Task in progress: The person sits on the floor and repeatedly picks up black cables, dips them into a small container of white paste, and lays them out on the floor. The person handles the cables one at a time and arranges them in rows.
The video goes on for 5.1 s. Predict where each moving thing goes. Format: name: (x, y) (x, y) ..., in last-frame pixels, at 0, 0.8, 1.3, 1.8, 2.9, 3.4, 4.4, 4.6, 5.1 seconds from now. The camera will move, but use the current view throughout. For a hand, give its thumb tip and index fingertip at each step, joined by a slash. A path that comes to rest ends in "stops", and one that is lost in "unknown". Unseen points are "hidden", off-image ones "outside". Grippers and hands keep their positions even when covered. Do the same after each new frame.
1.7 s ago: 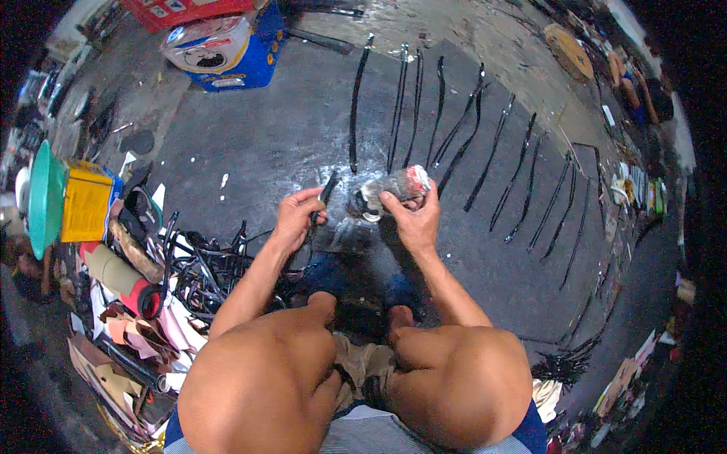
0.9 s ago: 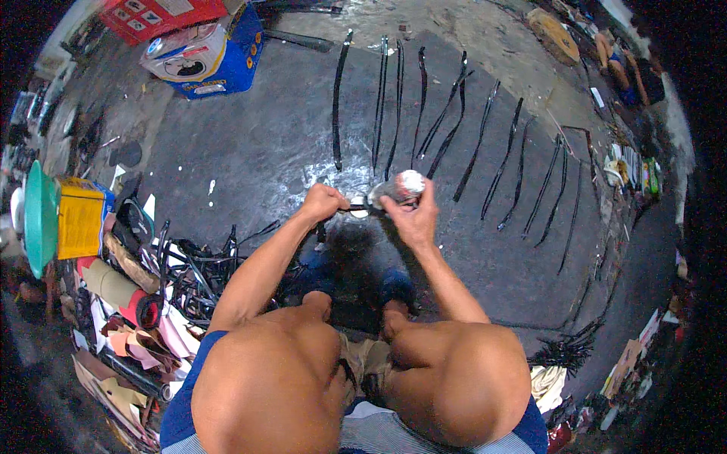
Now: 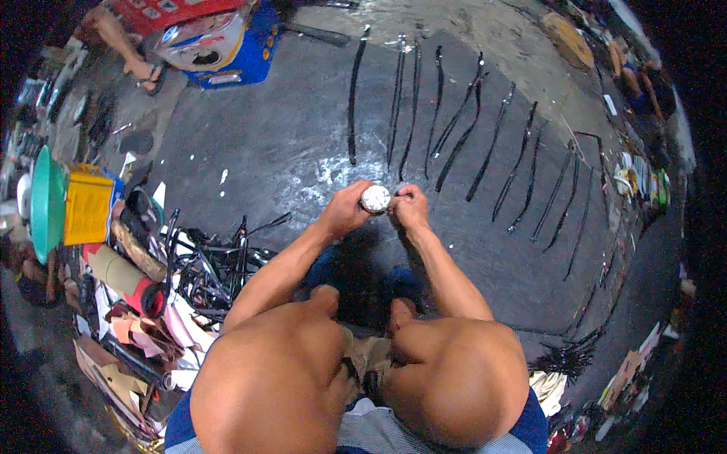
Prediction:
small paste bottle with white end: (375, 201) (382, 199) (377, 200) (377, 200) (431, 194) (378, 198) stops
black cable strip: (392, 197) (452, 46) (342, 64) (269, 90) stops
black cable strip: hidden hidden (276, 226) (301, 199) (356, 207) (349, 201) (439, 192) (430, 181) (416, 33)
left hand: (373, 209)/(376, 189) (378, 213)/(383, 180) (274, 231)/(272, 214) (289, 197)/(290, 191) (354, 215)/(357, 209) (360, 204)/(366, 185) (365, 211)/(375, 187) (375, 210)/(383, 187) (310, 213)/(308, 184)
right hand: (387, 200)/(398, 192) outside (282, 41)/(298, 34) (398, 215)/(412, 187) (418, 193)/(444, 183) (373, 209)/(389, 183) (546, 186)/(562, 162) (577, 165)/(576, 120) outside

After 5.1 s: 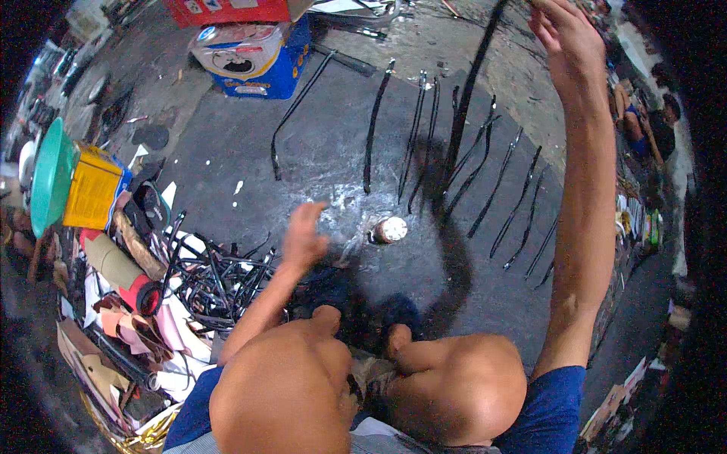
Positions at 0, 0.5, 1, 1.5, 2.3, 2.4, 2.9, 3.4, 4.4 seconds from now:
small paste bottle with white end: (390, 230) (390, 230) (390, 231) (406, 217) (412, 223) (395, 228) (386, 231) (381, 228) (376, 229)
black cable strip: (467, 96) (418, 120) stops
black cable strip: hidden (249, 241) (241, 166) (360, 229) (352, 242) (354, 242) (397, 233) (473, 236) hidden
left hand: (321, 235)/(323, 207) (247, 249)/(242, 243) (253, 192)/(255, 185) (356, 244)/(364, 230) (366, 230)/(366, 229) (364, 228)/(365, 226) (387, 241)/(391, 219) (381, 239)/(385, 220) (353, 234)/(347, 229)
right hand: outside (424, 119)/(430, 121) (380, 248)/(394, 217) (391, 225)/(416, 208) (395, 231)/(421, 216) (384, 237)/(408, 217) (393, 236)/(402, 226) (518, 242)/(530, 226) (572, 145)/(568, 144)

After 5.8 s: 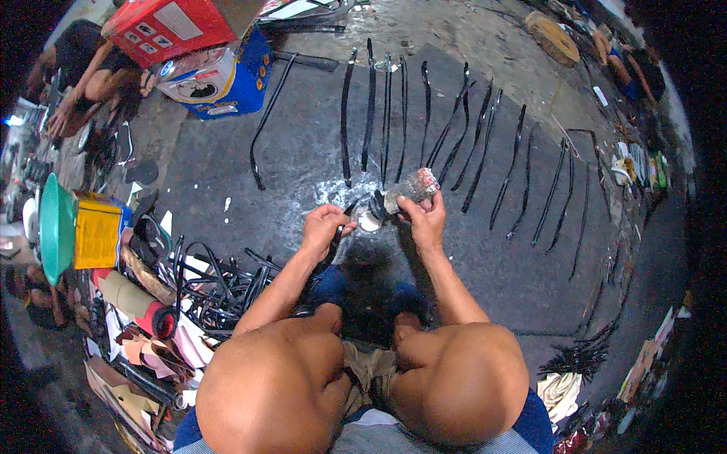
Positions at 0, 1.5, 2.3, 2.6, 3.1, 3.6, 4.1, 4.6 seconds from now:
small paste bottle with white end: (408, 191) (414, 202) (373, 215) (371, 217) (376, 215) (370, 216) stops
black cable strip: (342, 224) (350, 225) (386, 220) (390, 216) (480, 217) (538, 97) (501, 151) (501, 151)
black cable strip: hidden hidden hidden hidden hidden hidden (294, 277) (324, 220)
left hand: (346, 217)/(343, 213) (357, 220)/(350, 227) (376, 231)/(373, 204) (376, 230)/(373, 206) (379, 228)/(377, 202) (318, 274)/(308, 259) (291, 274)/(290, 267) (323, 200)/(322, 196)
right hand: (403, 197)/(416, 185) (404, 210)/(426, 196) (388, 221)/(388, 211) (393, 215)/(405, 208) (588, 227)/(593, 196) (607, 58)/(609, 58) (500, 187)/(502, 182) (394, 236)/(410, 206)

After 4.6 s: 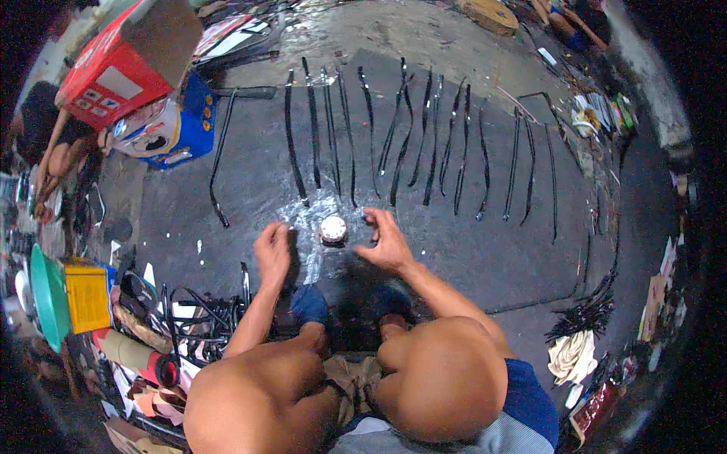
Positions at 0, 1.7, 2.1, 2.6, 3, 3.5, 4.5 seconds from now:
small paste bottle with white end: (333, 232) (332, 239) (332, 233) (340, 230) (335, 233) (335, 233) (337, 216)
black cable strip: (290, 244) (293, 266) (356, 224) (418, 191) (351, 69) (260, 139) (260, 139)
black cable strip: hidden hidden hidden hidden hidden (254, 283) (315, 255)
left hand: (283, 226)/(282, 223) (334, 249)/(330, 221) (342, 243)/(334, 222) (345, 240)/(339, 220) (310, 260)/(292, 237) (258, 297)/(248, 286) (317, 254)/(325, 237)
right hand: (360, 244)/(368, 213) (346, 247)/(348, 221) (354, 229)/(355, 219) (493, 155)/(504, 124) outside (264, 164)/(263, 158) (328, 227)/(347, 203)

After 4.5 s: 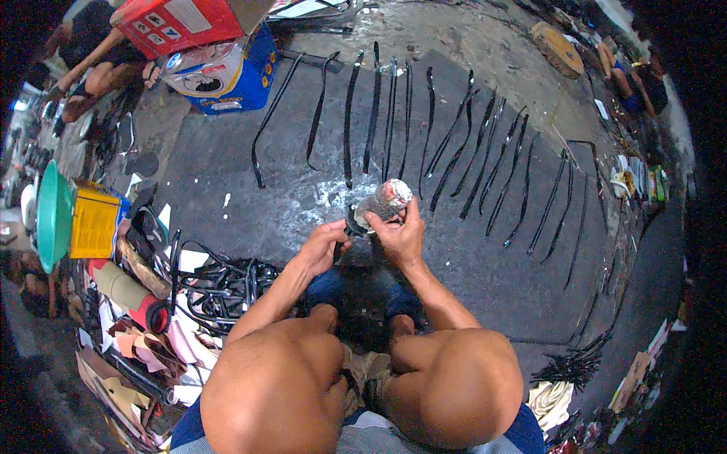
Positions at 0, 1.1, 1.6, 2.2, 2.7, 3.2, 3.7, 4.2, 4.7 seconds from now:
small paste bottle with white end: (381, 205) (368, 220) (363, 219) (366, 219) (371, 221) (371, 221) (371, 221) (371, 221) (394, 199)
black cable strip: (344, 238) (391, 220) (377, 223) (525, 159) hidden hidden hidden (541, 192) (541, 192)
black cable strip: hidden hidden hidden hidden hidden hidden (264, 260) (264, 252) (344, 235)
left hand: (347, 238)/(358, 223) (372, 234)/(370, 209) (369, 230)/(368, 213) (368, 231)/(368, 209) (333, 268)/(323, 239) (296, 331)/(291, 318) (257, 279)/(251, 280) (260, 265)/(254, 262) (343, 233)/(349, 216)
right hand: (368, 214)/(392, 195) (378, 229)/(387, 208) (384, 214)/(392, 217) (625, 123)/(621, 124) (600, 187)/(599, 189) (530, 249)/(521, 248) (482, 240)/(481, 238) (372, 248)/(389, 212) (382, 208)/(405, 187)

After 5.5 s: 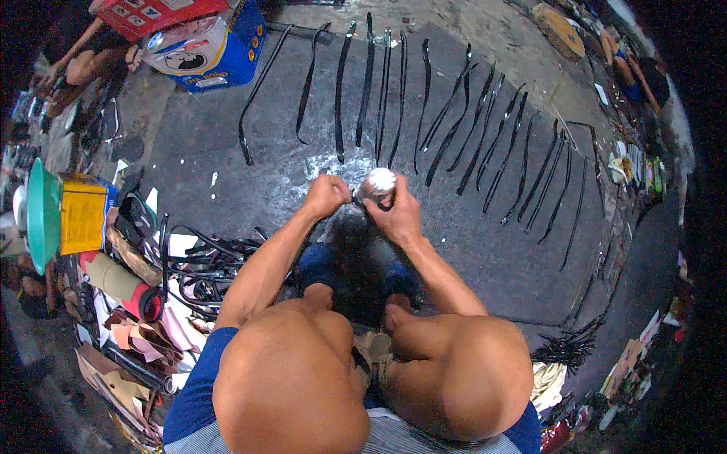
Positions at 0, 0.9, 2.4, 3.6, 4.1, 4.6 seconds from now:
small paste bottle with white end: (377, 187) (364, 192) (367, 198) stops
black cable strip: (350, 201) (377, 194) (582, 244) hidden hidden hidden
left hand: (345, 197)/(345, 195) (367, 205)/(364, 186) (269, 260)/(264, 243) (249, 276)/(257, 279) (290, 260)/(287, 263) (295, 255)/(290, 237)
right hand: (369, 203)/(391, 174) (386, 188)/(399, 186) (494, 252)/(493, 248) (366, 250)/(371, 255) (347, 248)/(355, 252) (347, 239)/(355, 244)

